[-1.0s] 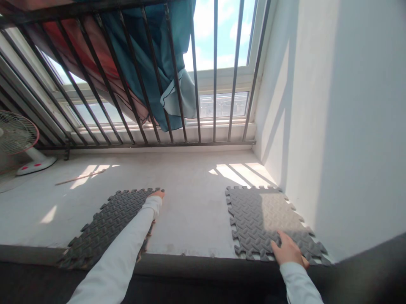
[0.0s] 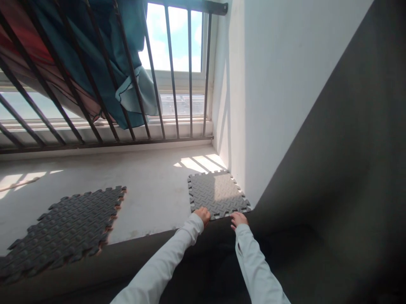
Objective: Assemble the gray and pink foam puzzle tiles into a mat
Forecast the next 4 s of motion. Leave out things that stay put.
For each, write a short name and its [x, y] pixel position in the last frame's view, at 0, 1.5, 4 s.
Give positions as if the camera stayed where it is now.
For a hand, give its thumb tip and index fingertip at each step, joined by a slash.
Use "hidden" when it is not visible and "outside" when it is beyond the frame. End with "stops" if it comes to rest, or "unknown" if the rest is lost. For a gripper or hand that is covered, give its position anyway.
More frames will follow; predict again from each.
gray foam puzzle tile: [216, 193] [64, 205] hidden
left hand: [206, 222]/[208, 218] [19, 243]/[44, 223] unknown

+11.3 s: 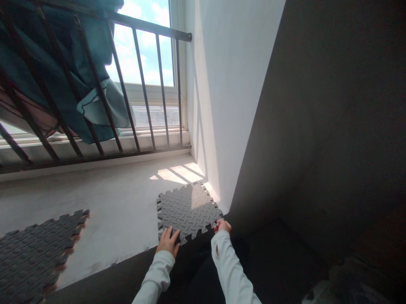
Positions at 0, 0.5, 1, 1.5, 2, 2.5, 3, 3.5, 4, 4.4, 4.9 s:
gray foam puzzle tile: [188, 209] [189, 206] [192, 204] stops
gray foam puzzle tile: [32, 258] [32, 258] [32, 258] [32, 258] [32, 258] [32, 258] [32, 258] [32, 258] [32, 258] [32, 258] outside
left hand: [174, 243]/[178, 230] [180, 234]/[185, 224] [182, 230]/[187, 222] [183, 229]/[189, 221] [182, 227]/[189, 220] [183, 227]/[189, 219] [180, 232]/[176, 220] [179, 233]/[177, 221] [178, 236]/[179, 223] [137, 248]/[141, 233] [47, 287]/[65, 269]

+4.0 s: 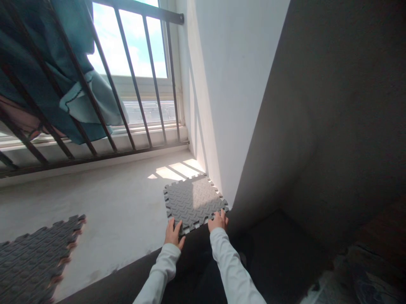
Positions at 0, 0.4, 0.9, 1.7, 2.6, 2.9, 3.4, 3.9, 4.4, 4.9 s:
gray foam puzzle tile: [30, 258] [30, 258] outside [120, 229] [128, 228] [128, 228] [128, 228] [128, 228] [128, 225] [128, 225]
left hand: [180, 236]/[180, 222] [138, 251]/[142, 235] [44, 300]/[62, 279] [161, 227]/[163, 220] [172, 230]/[173, 225] [172, 228]/[174, 225] [169, 227]/[167, 215] [171, 218]/[168, 209] [167, 206]/[164, 201] unknown
right hand: [212, 221]/[211, 213] [208, 226]/[204, 214] stops

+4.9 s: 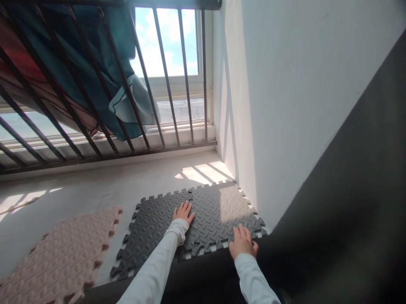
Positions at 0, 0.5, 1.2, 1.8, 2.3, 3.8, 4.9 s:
pink foam puzzle tile: [60, 258] [60, 258] [60, 258] [60, 258] [60, 258] [108, 222] [202, 201]
right hand: [237, 243]/[233, 229] [237, 244]/[232, 229] [236, 241]/[232, 230] [234, 241]/[232, 229] [233, 243]/[231, 228] [218, 251]/[215, 235] [232, 218]/[228, 207]

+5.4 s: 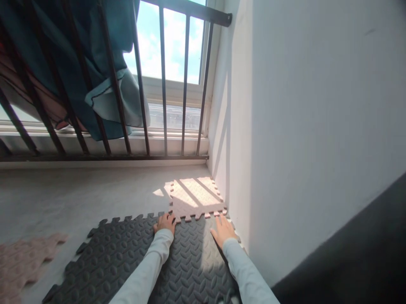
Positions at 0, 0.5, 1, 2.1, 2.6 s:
left hand: [172, 222]/[174, 215] [173, 213]/[173, 207] [171, 218]/[177, 212] [176, 218]/[179, 211] [186, 218]/[188, 208]
right hand: [212, 230]/[217, 217] [209, 217]/[214, 206] [207, 216]/[211, 205] [207, 217]/[206, 208] [204, 217]/[198, 208]

